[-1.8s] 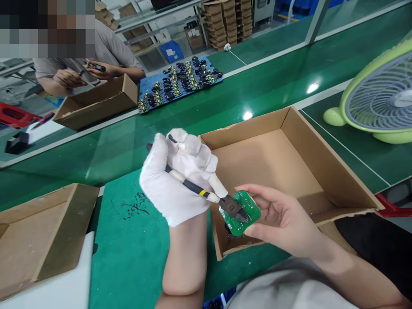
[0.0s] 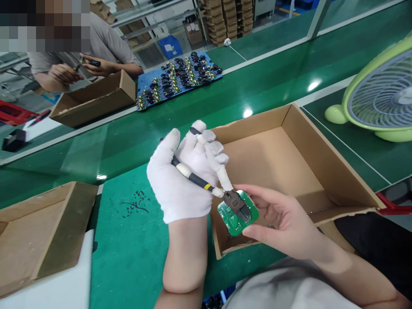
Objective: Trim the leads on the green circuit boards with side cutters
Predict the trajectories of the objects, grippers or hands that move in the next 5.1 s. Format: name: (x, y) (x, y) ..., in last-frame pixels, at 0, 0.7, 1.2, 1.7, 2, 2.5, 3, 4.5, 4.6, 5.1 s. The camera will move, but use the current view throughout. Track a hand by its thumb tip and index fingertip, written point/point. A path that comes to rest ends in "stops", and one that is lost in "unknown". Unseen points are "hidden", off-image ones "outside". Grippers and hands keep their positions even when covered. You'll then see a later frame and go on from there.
side cutters with taped black and yellow handles: (214, 183) (217, 184) (220, 185) (223, 186) (223, 187) (223, 188) (221, 188) (187, 174) (193, 172) (198, 168)
green circuit board with wired black part: (238, 213) (238, 215) (238, 217) (238, 217) (238, 218) (239, 218) (240, 213) (245, 218) (247, 215) (242, 217)
left hand: (176, 129)/(196, 126) (187, 128)/(207, 125) (194, 128)/(211, 125) (199, 131)/(217, 127) (200, 129)/(218, 127) (199, 129)/(211, 132) (191, 128)/(204, 136) (207, 138)/(216, 143) (215, 136)/(219, 142) (219, 135)/(221, 132)
right hand: (240, 236)/(233, 189) (240, 237)/(232, 189) (240, 242)/(231, 191) (240, 240)/(235, 190) (240, 241)/(236, 192) (240, 242)/(236, 193) (244, 230)/(236, 188) (204, 199)/(178, 121) (207, 197)/(180, 119) (212, 187)/(188, 121)

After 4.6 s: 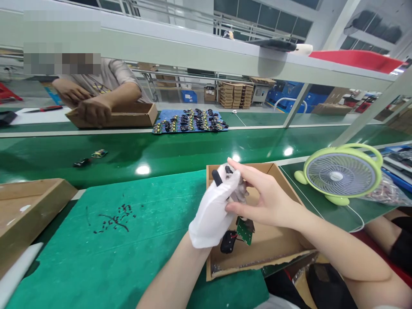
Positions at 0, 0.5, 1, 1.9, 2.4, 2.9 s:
side cutters with taped black and yellow handles: (226, 186) (226, 186) (225, 183) (216, 181) (211, 188) hidden
green circuit board with wired black part: (243, 230) (240, 232) (235, 225) (241, 228) (245, 229) (243, 227)
left hand: (246, 171)/(241, 174) (247, 171)/(243, 170) (226, 159)/(235, 179) (220, 162)/(226, 171) (185, 152)/(193, 163) unknown
right hand: (226, 205)/(223, 158) (228, 200)/(225, 160) (225, 194)/(224, 163) (218, 191)/(216, 165) (244, 200)/(233, 177) (248, 237)/(244, 229)

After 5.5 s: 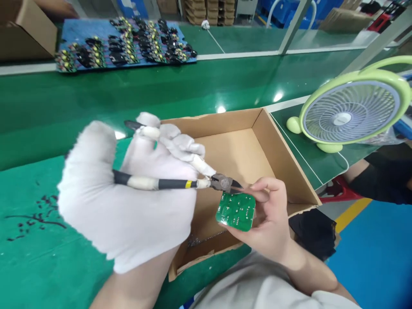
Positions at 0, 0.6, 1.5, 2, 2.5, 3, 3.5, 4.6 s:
side cutters with taped black and yellow handles: (187, 174) (185, 186) (173, 188) (175, 183) (180, 184) (152, 177) (145, 175) hidden
green circuit board with wired black part: (236, 211) (241, 221) (224, 221) (222, 221) (225, 220) (225, 218) (235, 223) (236, 223)
left hand: (98, 126)/(130, 124) (96, 138)/(130, 134) (79, 131)/(112, 154) (75, 123)/(109, 134) (85, 127)/(120, 140) (18, 132)/(79, 124) (46, 129)/(83, 127) unknown
right hand: (218, 225)/(249, 191) (212, 222)/(254, 201) (196, 243)/(215, 193) (195, 241)/(213, 191) (195, 242)/(211, 194) (198, 243)/(210, 196) (217, 245)/(216, 204) (209, 243)/(223, 195)

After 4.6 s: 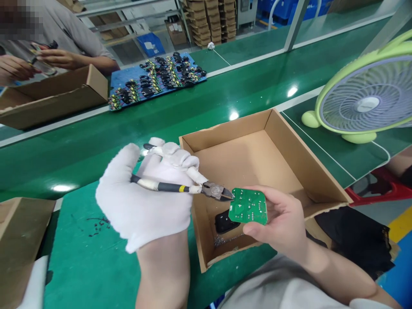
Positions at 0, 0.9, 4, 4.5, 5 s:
side cutters with taped black and yellow handles: hidden (179, 183) (187, 193) (192, 192) (187, 190)
right hand: (232, 234)/(240, 193) (235, 227)/(239, 195) (243, 236)/(243, 195) (238, 234)/(246, 190) (233, 218)/(245, 182)

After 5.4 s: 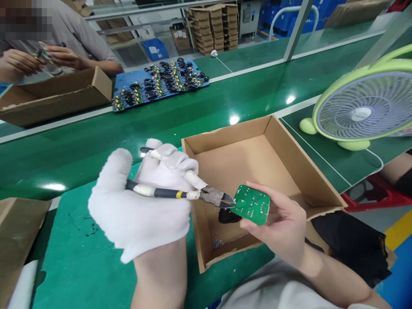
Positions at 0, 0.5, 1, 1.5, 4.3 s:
side cutters with taped black and yellow handles: (182, 187) (189, 189) (186, 190) (186, 191) (209, 187)
green circuit board with wired black part: (250, 205) (250, 206) (250, 205) (250, 203) (221, 129)
left hand: (127, 154)/(148, 147) (144, 150)/(161, 148) (145, 152)/(154, 150) (132, 153)/(141, 161) (184, 136)/(190, 137)
right hand: (234, 216)/(243, 188) (232, 219)/(243, 187) (232, 219)/(243, 184) (233, 217)/(244, 186) (298, 213)/(290, 219)

